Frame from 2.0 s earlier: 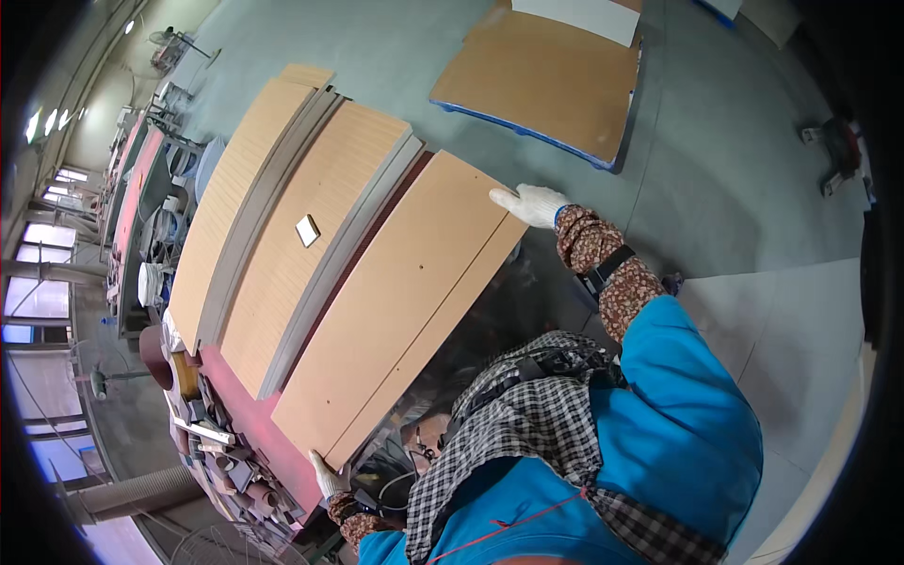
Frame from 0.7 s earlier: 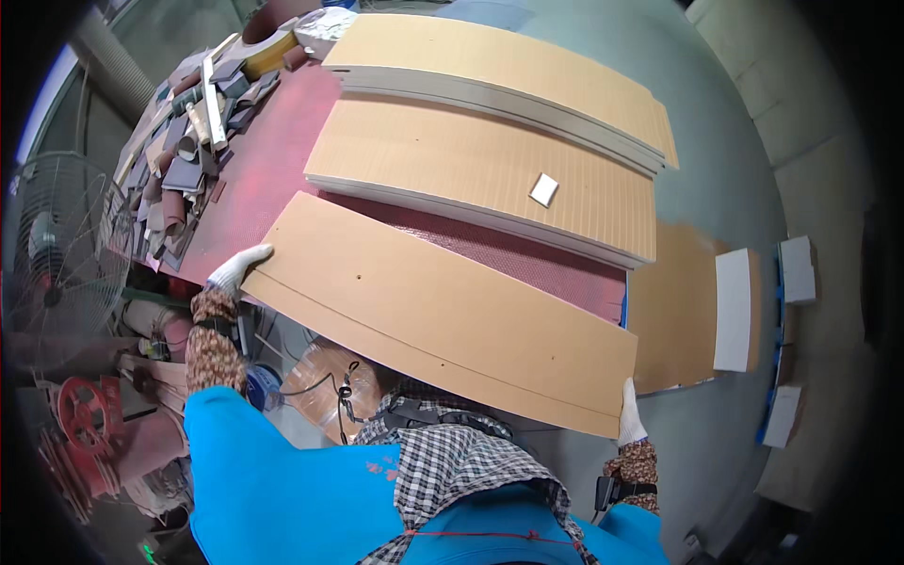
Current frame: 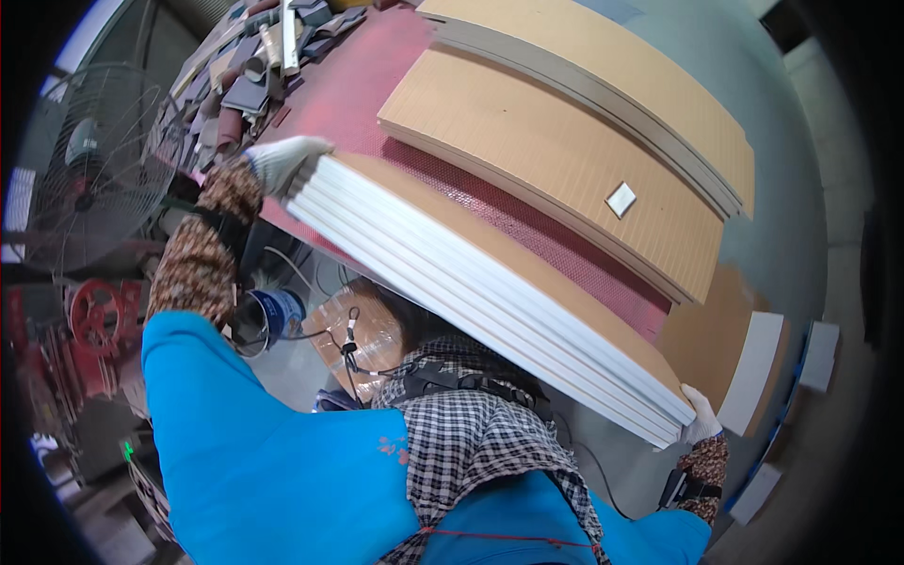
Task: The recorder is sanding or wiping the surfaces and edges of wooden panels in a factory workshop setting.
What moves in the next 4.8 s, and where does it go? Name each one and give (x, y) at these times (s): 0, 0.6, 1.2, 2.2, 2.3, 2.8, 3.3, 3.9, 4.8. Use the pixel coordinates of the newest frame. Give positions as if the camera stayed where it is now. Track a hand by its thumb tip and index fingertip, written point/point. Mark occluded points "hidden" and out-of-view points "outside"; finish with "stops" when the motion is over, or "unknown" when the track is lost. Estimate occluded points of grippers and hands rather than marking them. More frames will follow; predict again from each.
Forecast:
stack of grooved wooden panels: (492, 294) (507, 257) (513, 276) (516, 296) (513, 301) (509, 307) (503, 288) (443, 247) (443, 247)
stool with brown taped seat: (356, 336) (356, 336) (356, 336) (356, 336) (356, 336) (356, 336) (356, 336) (355, 330) (375, 340)
left hand: (329, 151)/(323, 176) (365, 91)/(356, 128) (353, 115)/(362, 136) (307, 146)/(337, 147) (302, 147)/(334, 152) (326, 159)/(343, 180) (309, 179)/(319, 192) (362, 367)/(365, 386) (383, 385)/(388, 384)
right hand: (685, 388)/(663, 389) (712, 346)/(680, 360) (718, 405)/(698, 381) (684, 398)/(664, 383) (685, 396)/(665, 382) (693, 359)/(664, 351) (701, 359)/(679, 352) (666, 288)/(652, 299) (621, 258)/(611, 269)

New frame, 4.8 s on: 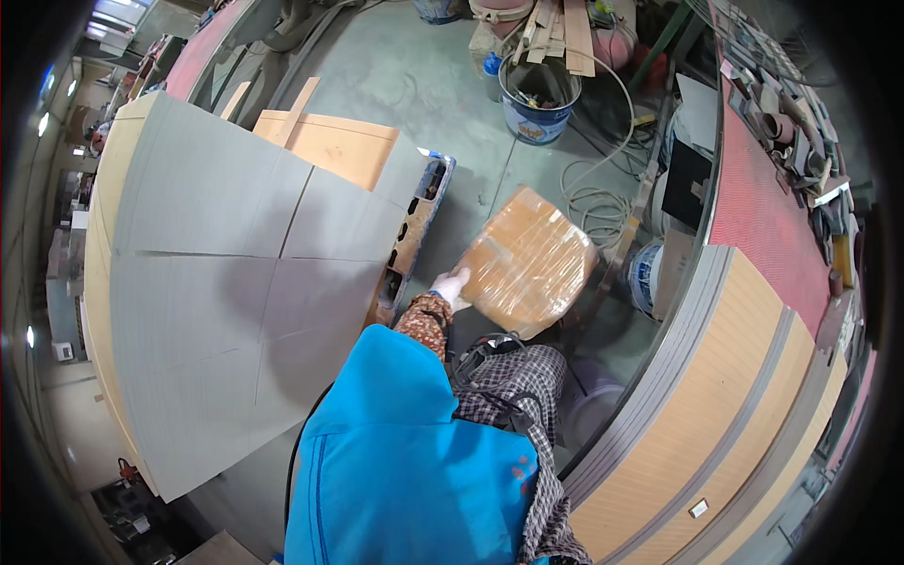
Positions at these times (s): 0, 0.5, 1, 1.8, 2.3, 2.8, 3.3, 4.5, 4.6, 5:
stack of grooved wooden panels: (685, 410) (685, 410) (685, 410) (685, 410) (685, 410) (621, 492) (625, 486) (626, 483) (624, 484) (622, 505)
small white sanding block: (698, 508) (698, 508) (698, 508) (656, 533) outside outside outside (492, 557) stops
stool with brown taped seat: (527, 264) (509, 283) (397, 456) stops
left hand: (465, 268)/(462, 270) (435, 257)/(416, 251) (675, 218)/(669, 190) (731, 273)/(723, 253) (753, 302)/(744, 281) (739, 292)/(739, 281) (730, 261)/(732, 254) (751, 190)/(748, 192) (751, 188)/(746, 188) (711, 343)/(746, 326)
right hand: (598, 526)/(585, 511) (593, 522)/(580, 506) outside (661, 544)/(645, 554) outside outside outside outside stops

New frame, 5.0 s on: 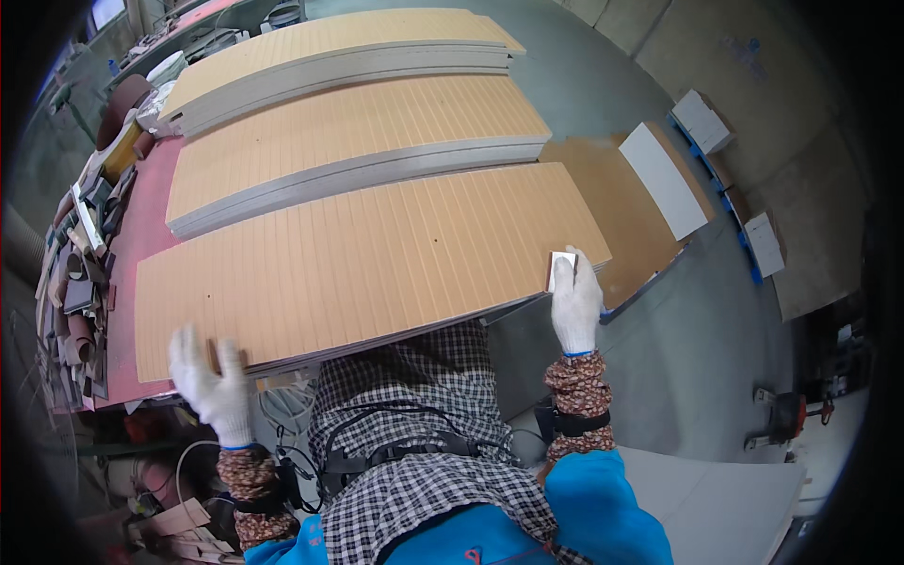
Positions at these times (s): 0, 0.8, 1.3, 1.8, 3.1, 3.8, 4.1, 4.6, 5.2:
small white sanding block: (562, 268) (578, 298) (562, 259) (533, 179) (574, 291) (547, 217) (576, 323) stops
left hand: (223, 345)/(188, 328) (438, 345)/(425, 273) (429, 356)/(435, 274) (436, 352)/(440, 273) (435, 346)/(439, 268) stops
right hand: (566, 262)/(571, 253) (578, 288)/(588, 294) (554, 242)/(565, 248) (526, 168)/(539, 174) (561, 279)/(566, 276) (539, 209)/(550, 216) (567, 321)/(575, 321) (561, 312)/(571, 318) (562, 310)/(573, 311)

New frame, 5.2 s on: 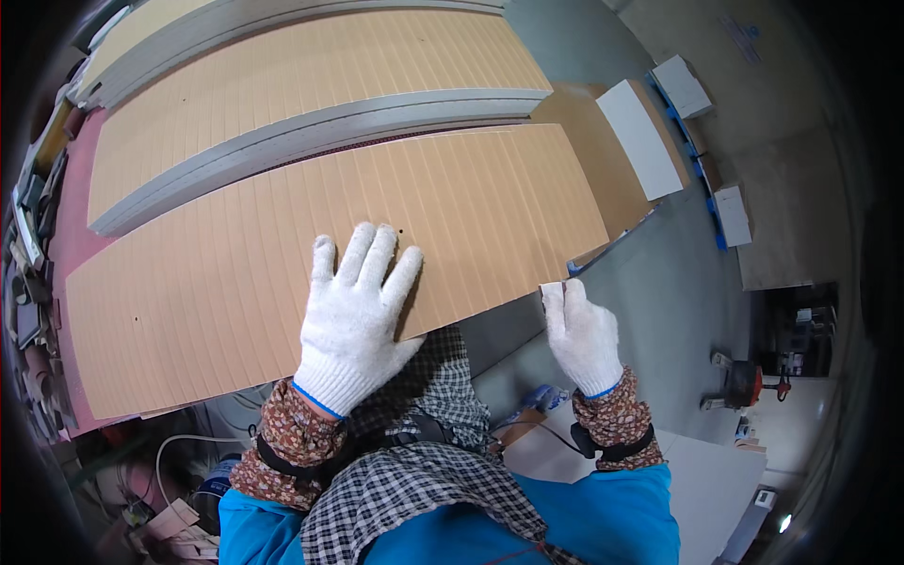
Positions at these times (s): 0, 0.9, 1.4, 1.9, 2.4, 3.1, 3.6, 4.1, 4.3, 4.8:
small white sanding block: (551, 292) (521, 175) (556, 305) (541, 282) (485, 121) (540, 286) (535, 297) (498, 193) (476, 128) (507, 215)
right hand: (549, 294)/(560, 294) (518, 178)/(532, 184) (552, 308)/(559, 308) (535, 284)/(546, 285) (484, 116)/(498, 123) (536, 293)/(544, 291) (531, 307)/(533, 292) (500, 197)/(512, 200) (475, 124)/(492, 132) (505, 221)/(520, 224)

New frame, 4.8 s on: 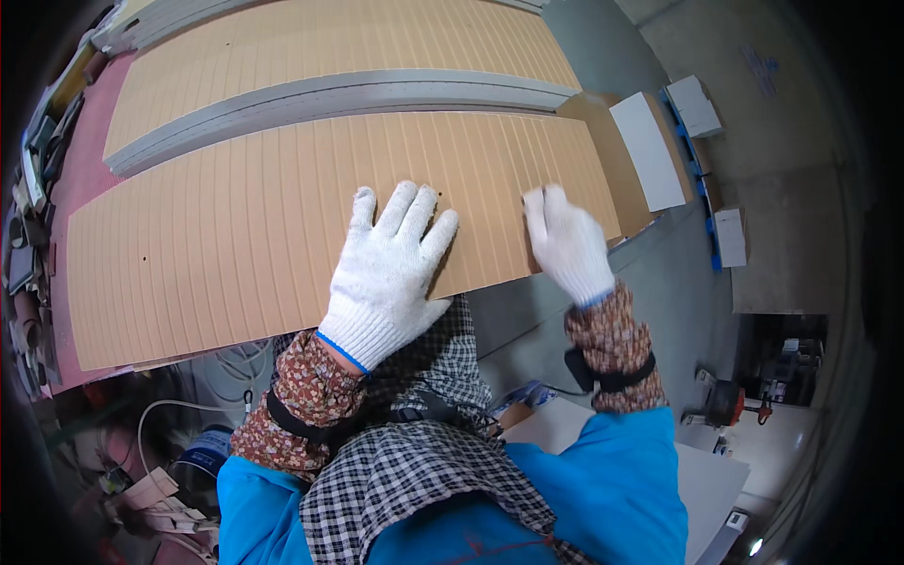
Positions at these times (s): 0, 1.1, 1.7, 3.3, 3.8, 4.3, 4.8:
small white sanding block: (533, 199) (606, 177) (568, 256) (500, 116) (530, 300) (530, 283) (496, 132)
left hand: (439, 294)/(451, 215) (567, 397)/(539, 380) (439, 328)/(418, 280) unknown
right hand: (531, 204)/(543, 209) (604, 181)/(603, 184) (572, 251)/(560, 253) (504, 115)/(516, 124) (532, 302)/(537, 299) (525, 287)/(531, 280) (496, 129)/(510, 140)

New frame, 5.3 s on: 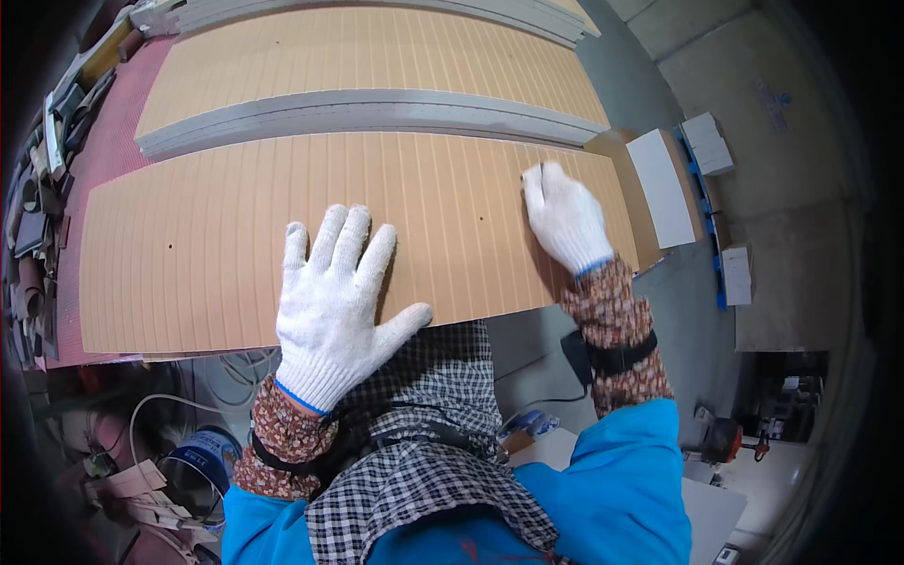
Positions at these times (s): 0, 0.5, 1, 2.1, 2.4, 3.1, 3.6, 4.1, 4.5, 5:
small white sanding block: (531, 177) (542, 326) (541, 303) (536, 262) (529, 333) (521, 227) (498, 122) (530, 295) (522, 317) (513, 246)
right hand: (533, 175)/(543, 184) (543, 330)/(546, 323) (536, 307)/(543, 299) (533, 265)/(543, 270) (527, 333)/(536, 332) (517, 229)/(526, 235) (499, 116)/(511, 128) (523, 303)/(535, 307) (517, 321)/(525, 325) (509, 250)/(515, 251)

